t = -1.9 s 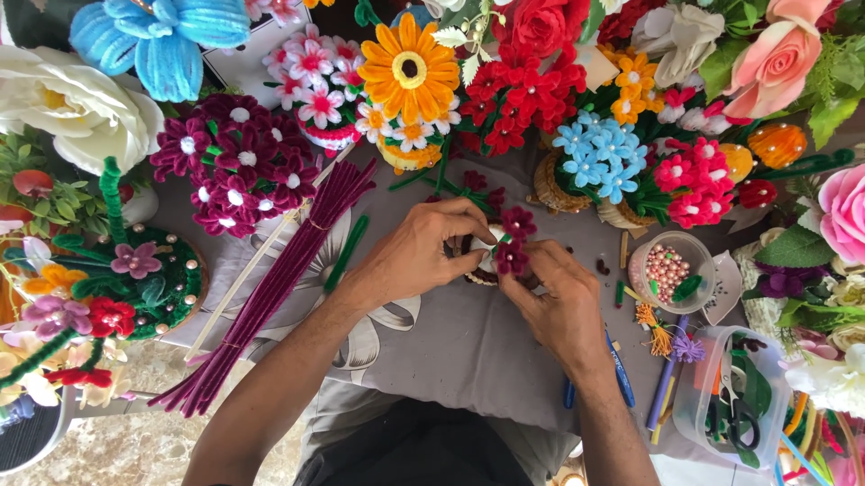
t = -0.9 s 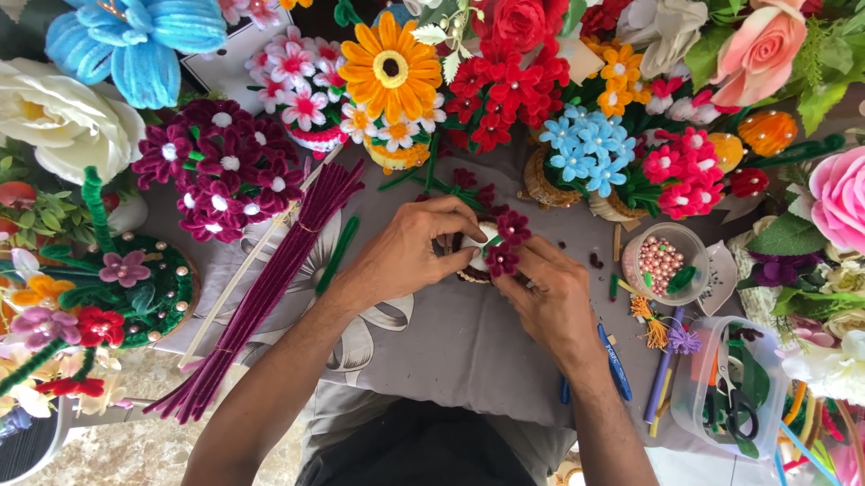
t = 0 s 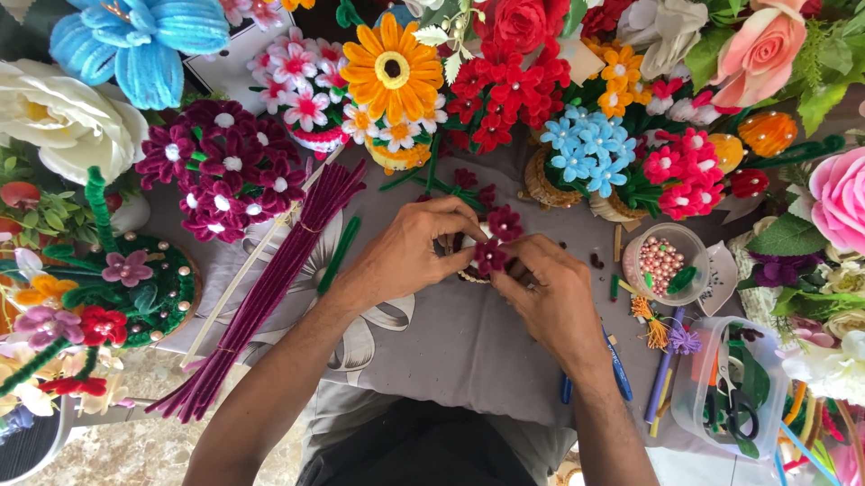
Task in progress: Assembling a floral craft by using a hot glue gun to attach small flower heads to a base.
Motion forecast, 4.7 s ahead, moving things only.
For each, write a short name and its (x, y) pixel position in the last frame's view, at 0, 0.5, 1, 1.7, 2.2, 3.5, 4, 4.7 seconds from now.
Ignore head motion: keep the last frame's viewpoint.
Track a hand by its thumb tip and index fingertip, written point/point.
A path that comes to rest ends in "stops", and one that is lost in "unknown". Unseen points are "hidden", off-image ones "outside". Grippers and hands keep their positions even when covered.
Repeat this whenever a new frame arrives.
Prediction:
left hand: (474, 251)/(486, 244) (475, 250)/(487, 245) (487, 262)/(496, 260) (474, 249)/(483, 239) (477, 253)/(480, 247) stops
right hand: (488, 265)/(499, 265) (488, 259)/(497, 266) (489, 261)/(508, 272) (498, 259)/(501, 260) (507, 258)/(509, 256) (500, 272)/(501, 270) (502, 267)/(507, 267) (494, 263)/(502, 269)

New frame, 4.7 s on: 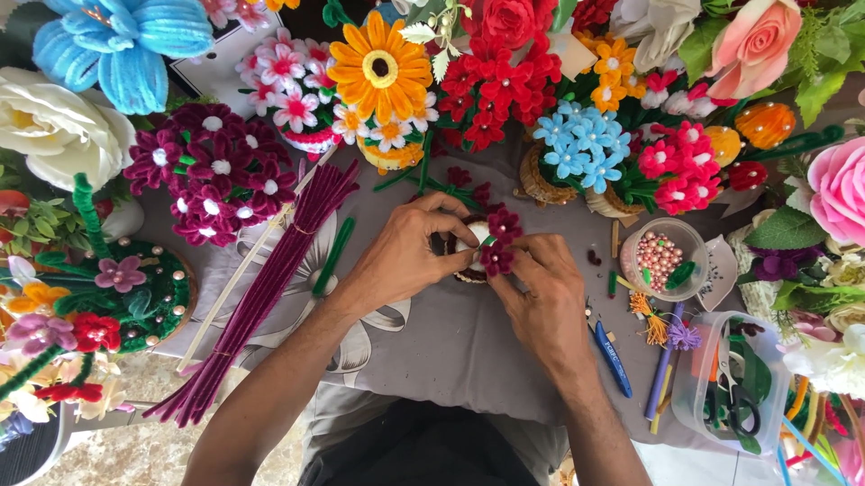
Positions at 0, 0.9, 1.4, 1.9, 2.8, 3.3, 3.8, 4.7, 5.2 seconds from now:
left hand: (470, 254)/(473, 244) (473, 253)/(475, 245) (470, 251)/(474, 244) (474, 254)/(479, 244) (483, 258)/(493, 257) (477, 260)/(488, 250) (477, 260)/(483, 248) (481, 256)/(486, 253) (474, 264)/(479, 251)
right hand: (489, 261)/(497, 267) (485, 259)/(496, 268) (485, 262)/(497, 265) (488, 262)/(500, 261) (486, 265)/(494, 259) (494, 265)/(501, 259) (496, 258)/(504, 249) (490, 280)/(503, 274) (492, 285)/(498, 256)

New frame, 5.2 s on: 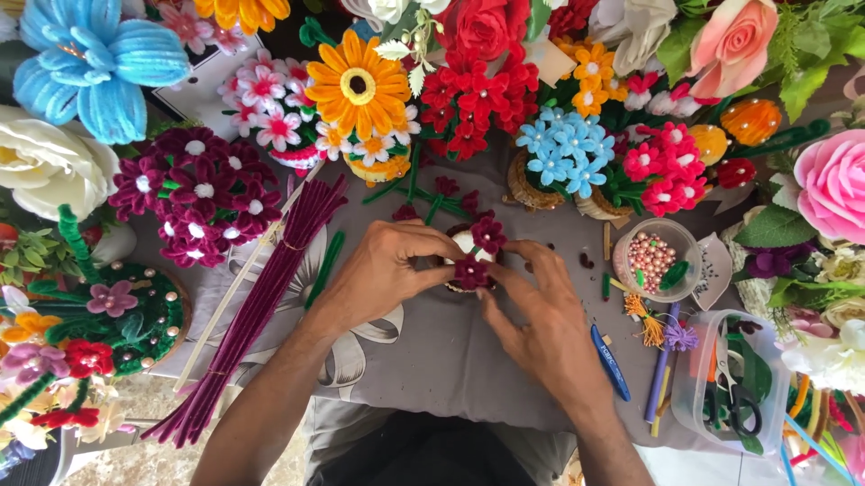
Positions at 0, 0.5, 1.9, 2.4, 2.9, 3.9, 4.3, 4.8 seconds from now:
maroon pipe-cleaner flower with green stem: (470, 273) (472, 270) (505, 276) (511, 274) (493, 269) (484, 269) stops
left hand: (462, 276)/(466, 263) (460, 276)/(459, 264) (470, 279)/(479, 264) (473, 281)/(481, 261) (466, 277)/(473, 263) (465, 279)/(469, 262) (443, 260)/(450, 244) (429, 228)/(434, 220)
right hand: (481, 295)/(487, 267) (489, 276)/(490, 262) (469, 297)/(481, 268) (471, 297)/(483, 261) (470, 296)/(483, 271) (471, 296)/(479, 270) (482, 303)/(498, 274) (505, 234)/(477, 209)

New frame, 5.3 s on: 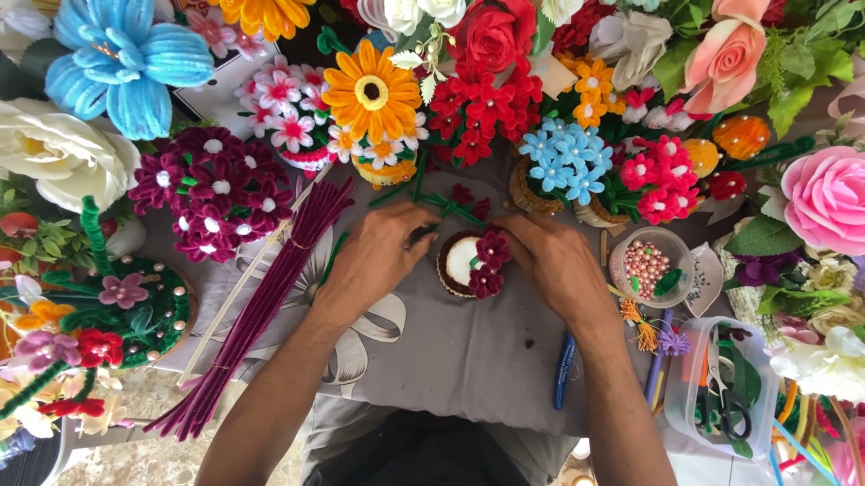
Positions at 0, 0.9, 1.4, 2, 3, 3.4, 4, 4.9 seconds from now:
small brown basket pot with white foam: (466, 263) (466, 263) (466, 263) (466, 263) (466, 263) (466, 263) (471, 264) (477, 277)
maroon pipe-cleaner flower with green stem: (480, 211) (551, 256) (618, 348) (561, 371) (573, 344) (582, 338) (610, 294) (578, 269)
left hand: (430, 238)/(435, 226) (430, 227)/(429, 228) (455, 242)/(453, 227) (490, 386)/(499, 385) (515, 384)/(527, 398) (524, 378)/(537, 387) (511, 297)/(454, 229) (501, 319)/(483, 239)
right hand: (507, 234)/(491, 224) (566, 261)/(552, 250) (619, 342)/(612, 326) (580, 408)/(550, 367) (530, 375)/(519, 374) (532, 369)/(525, 369) (553, 313)/(548, 313) (536, 284)/(532, 275)

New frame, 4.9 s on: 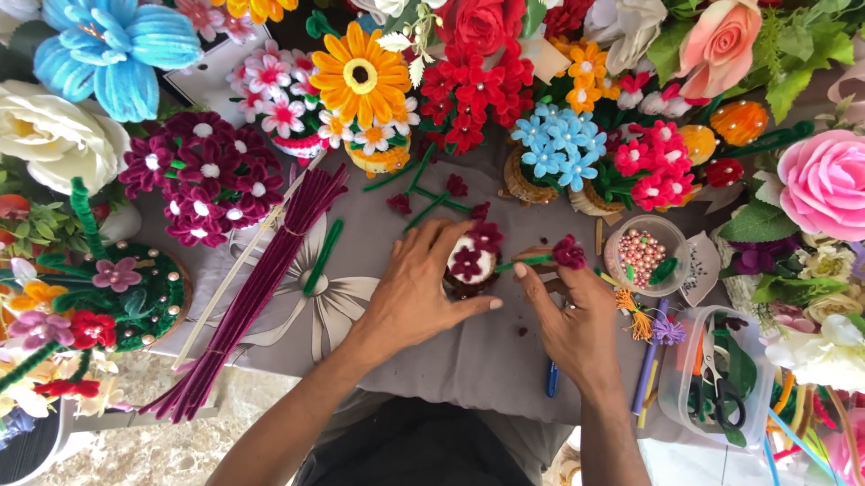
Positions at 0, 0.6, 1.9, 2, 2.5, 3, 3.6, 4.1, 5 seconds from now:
small brown basket pot with white foam: (469, 263) (452, 268) (456, 269) stops
maroon pipe-cleaner flower with green stem: (466, 263) (455, 255) (449, 257) (449, 253) (443, 248) stops
maroon pipe-cleaner flower with green stem: (566, 252) (533, 253) (510, 247) (510, 245) (518, 250) (513, 251) stops
left hand: (490, 304)/(473, 224) (451, 300)/(479, 236) (464, 270)/(468, 258) (463, 267)/(460, 262) (459, 261)/(444, 271) (456, 260)/(441, 272) stops
right hand: (526, 268)/(522, 260) (497, 266)/(491, 254) (481, 266)/(481, 263) (483, 263)/(482, 262) (485, 263)/(483, 258) (480, 262)/(476, 256) stops

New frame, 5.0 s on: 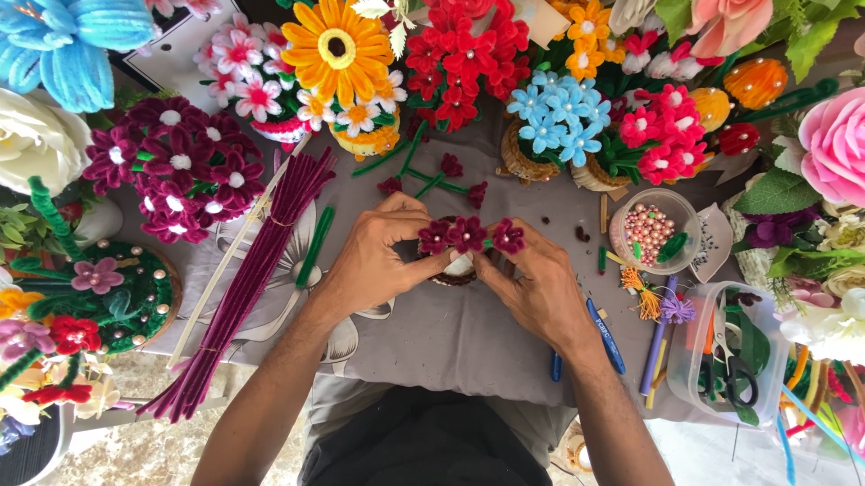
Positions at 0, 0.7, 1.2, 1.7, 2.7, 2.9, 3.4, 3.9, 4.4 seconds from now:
left hand: (452, 250)/(432, 263) (450, 257)/(448, 256) (453, 251)/(442, 261) (451, 248)/(435, 264) (451, 248)/(435, 264) (450, 250)/(434, 263) (448, 251)/(434, 265) (457, 253)/(449, 257) (457, 253)/(448, 256)

